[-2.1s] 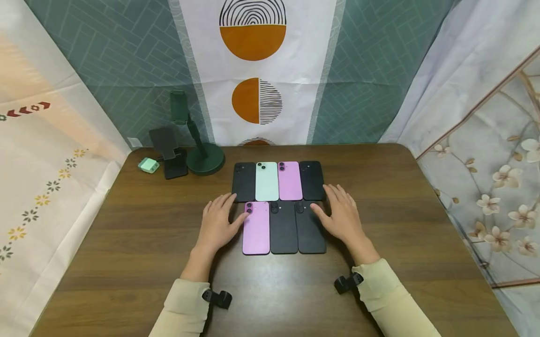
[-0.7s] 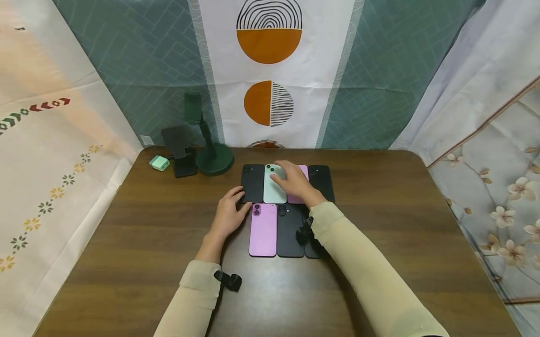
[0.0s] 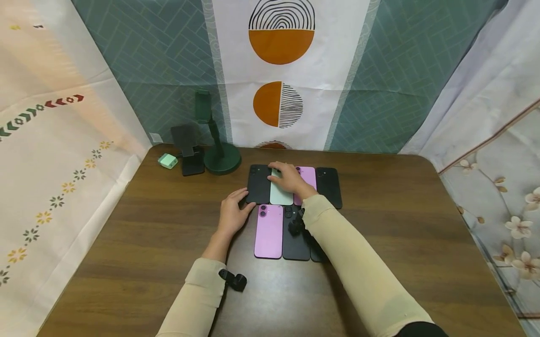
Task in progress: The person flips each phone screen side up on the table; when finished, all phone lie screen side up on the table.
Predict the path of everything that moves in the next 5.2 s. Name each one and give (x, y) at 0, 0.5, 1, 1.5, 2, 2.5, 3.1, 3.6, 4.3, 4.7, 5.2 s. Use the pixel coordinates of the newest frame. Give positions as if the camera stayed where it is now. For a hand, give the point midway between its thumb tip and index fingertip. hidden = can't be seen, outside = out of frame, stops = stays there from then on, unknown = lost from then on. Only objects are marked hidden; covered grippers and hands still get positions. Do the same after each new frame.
left hand: (249, 197) (251, 196) (252, 194) (253, 194) (253, 194) (252, 194) (252, 193) (255, 191) (254, 187) stops

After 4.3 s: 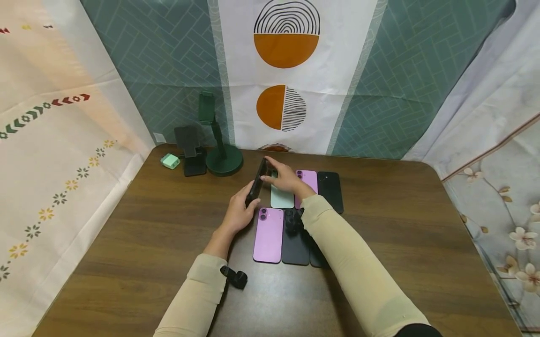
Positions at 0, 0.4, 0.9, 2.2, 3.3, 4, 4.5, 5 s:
left hand: (255, 189) (254, 190) (251, 190) (254, 195) (275, 197) (284, 199) stops
right hand: (261, 167) (261, 171) (261, 172) (263, 173) (287, 171) stops

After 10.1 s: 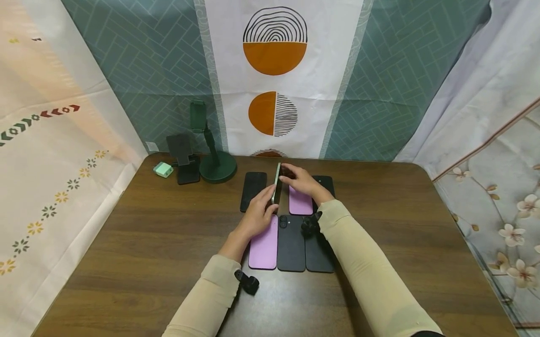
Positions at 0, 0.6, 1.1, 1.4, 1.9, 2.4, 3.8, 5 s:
left hand: (274, 194) (272, 197) (270, 201) (269, 202) (270, 202) (271, 201) (301, 206) (301, 204)
right hand: (278, 170) (277, 176) (277, 179) (277, 180) (276, 181) (277, 178) (303, 182) (303, 178)

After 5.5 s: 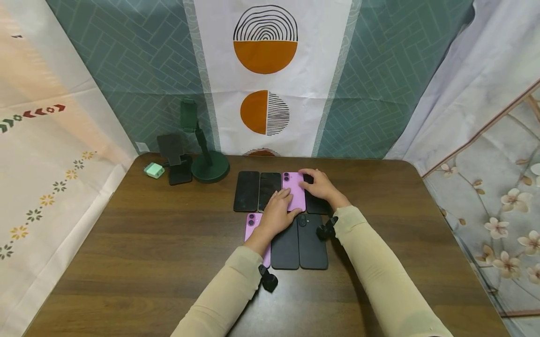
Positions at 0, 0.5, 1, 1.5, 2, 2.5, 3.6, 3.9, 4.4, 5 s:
left hand: (295, 202) (295, 202) (296, 201) (297, 200) (298, 199) (300, 197) (292, 195) (291, 195) (290, 195) (286, 195)

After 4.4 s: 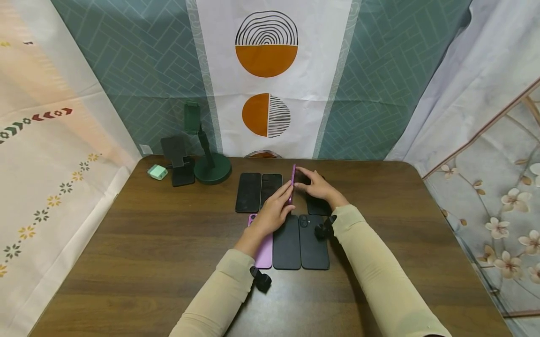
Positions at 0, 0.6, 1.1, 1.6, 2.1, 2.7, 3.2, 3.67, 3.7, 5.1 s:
left hand: (291, 195) (287, 196) (287, 201) (286, 204) (289, 204) (290, 205) (299, 204) (310, 204) stops
right hand: (293, 176) (293, 175) (293, 177) (293, 179) (293, 179) (294, 179) (304, 174) (314, 179) (315, 180) (320, 179)

